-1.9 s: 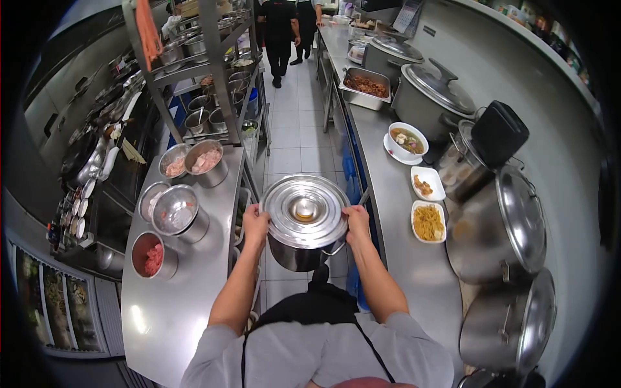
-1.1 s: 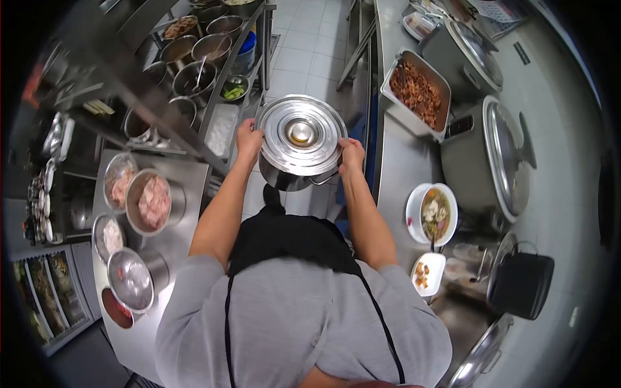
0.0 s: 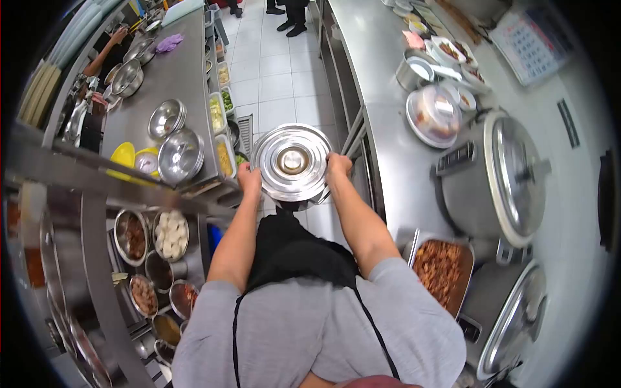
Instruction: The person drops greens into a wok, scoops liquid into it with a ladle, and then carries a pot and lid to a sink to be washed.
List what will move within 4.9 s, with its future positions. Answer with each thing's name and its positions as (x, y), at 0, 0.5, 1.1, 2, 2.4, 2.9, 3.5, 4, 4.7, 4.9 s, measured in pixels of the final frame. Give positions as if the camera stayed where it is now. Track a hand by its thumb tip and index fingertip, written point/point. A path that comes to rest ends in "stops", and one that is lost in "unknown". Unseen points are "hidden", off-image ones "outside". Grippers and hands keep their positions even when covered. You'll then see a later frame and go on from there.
stainless steel pot: (294, 201) (292, 103) (271, 38) (250, 2) outside outside outside outside outside outside
round steel pot lid: (292, 161) (288, 75) (264, 24) outside outside outside outside outside outside outside
left hand: (256, 169)/(249, 164) (259, 77)/(256, 80) (241, 32)/(238, 35) outside/(227, 2) outside outside outside outside outside outside
right hand: (327, 155)/(330, 156) (318, 74)/(319, 74) (284, 15)/(287, 17) outside outside outside outside outside outside outside

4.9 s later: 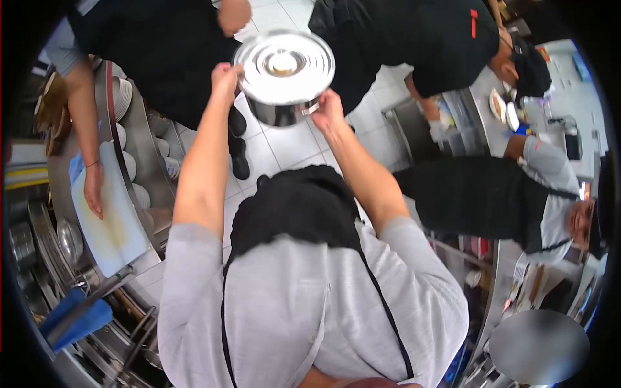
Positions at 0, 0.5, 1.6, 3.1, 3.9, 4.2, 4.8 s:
stainless steel pot: (281, 110) (289, 51) outside outside outside outside hidden
round steel pot lid: (283, 66) (292, 7) outside outside outside outside hidden
left hand: (244, 69)/(236, 67) (271, 24)/(264, 26) outside outside outside outside unknown
right hand: (320, 94)/(325, 99) (319, 32)/(318, 34) outside outside outside outside unknown

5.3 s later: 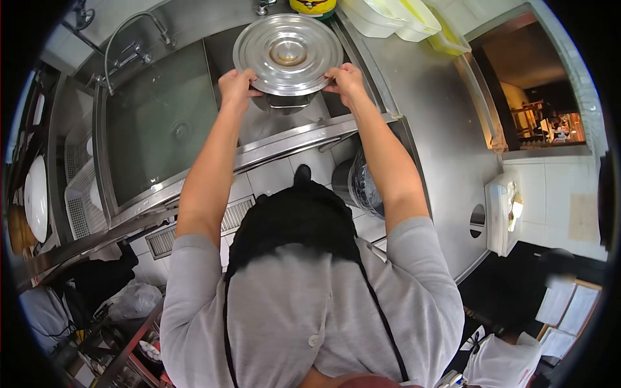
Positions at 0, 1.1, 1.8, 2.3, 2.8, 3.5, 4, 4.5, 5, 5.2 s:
stainless steel pot: (288, 99) (284, 81) (283, 91) (280, 108) (274, 111) hidden hidden hidden hidden hidden
round steel pot lid: (288, 53) (295, 79) (289, 83) (288, 83) (286, 85) hidden hidden hidden hidden hidden
left hand: (254, 75)/(251, 75) (254, 87)/(257, 95) (269, 99)/(258, 102) (261, 98)/(259, 102) (264, 107)/(263, 109) (224, 216)/(229, 210) (308, 298)/(314, 295) (317, 297)/(315, 292) (385, 355)/(385, 354) (381, 384)/(380, 384)
right hand: (326, 72)/(335, 71) (324, 75)/(333, 72) (318, 99)/(325, 98) (329, 230)/(331, 233) (313, 278)/(311, 277) (268, 321)/(267, 321) (278, 340)/(275, 339) (273, 361)/(270, 359) outside/(306, 387) (308, 387)/(306, 385)

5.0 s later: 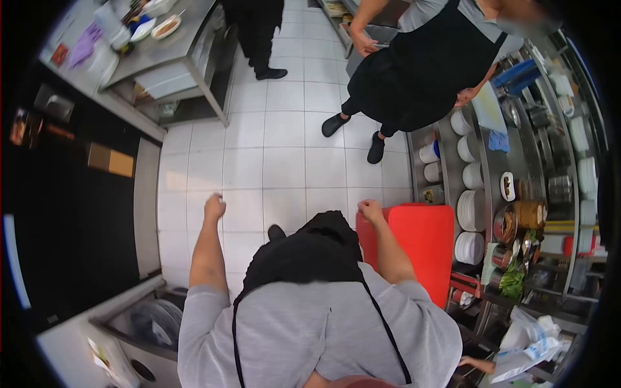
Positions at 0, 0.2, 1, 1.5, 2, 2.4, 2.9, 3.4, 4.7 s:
left hand: (224, 205)/(222, 199) (243, 135)/(245, 130) (248, 96)/(246, 99) (284, 33)/(282, 36) (310, 6)/(309, 8) outside/(292, 1) outside outside outside
right hand: (359, 206)/(359, 208) (355, 190)/(356, 195) (310, 59)/(312, 62) (341, 54)/(343, 57) (347, 13)/(347, 14) outside outside outside outside

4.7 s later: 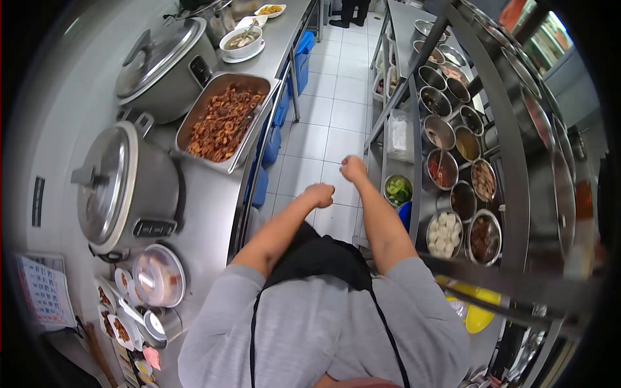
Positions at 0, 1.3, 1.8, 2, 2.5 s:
left hand: (327, 201)/(328, 197) (325, 37)/(326, 39) (354, 5)/(354, 7) (358, 5)/(358, 7) (345, 2)/(344, 4)
right hand: (341, 169)/(344, 166) (350, 30)/(350, 33) outside/(362, 2) outside outside

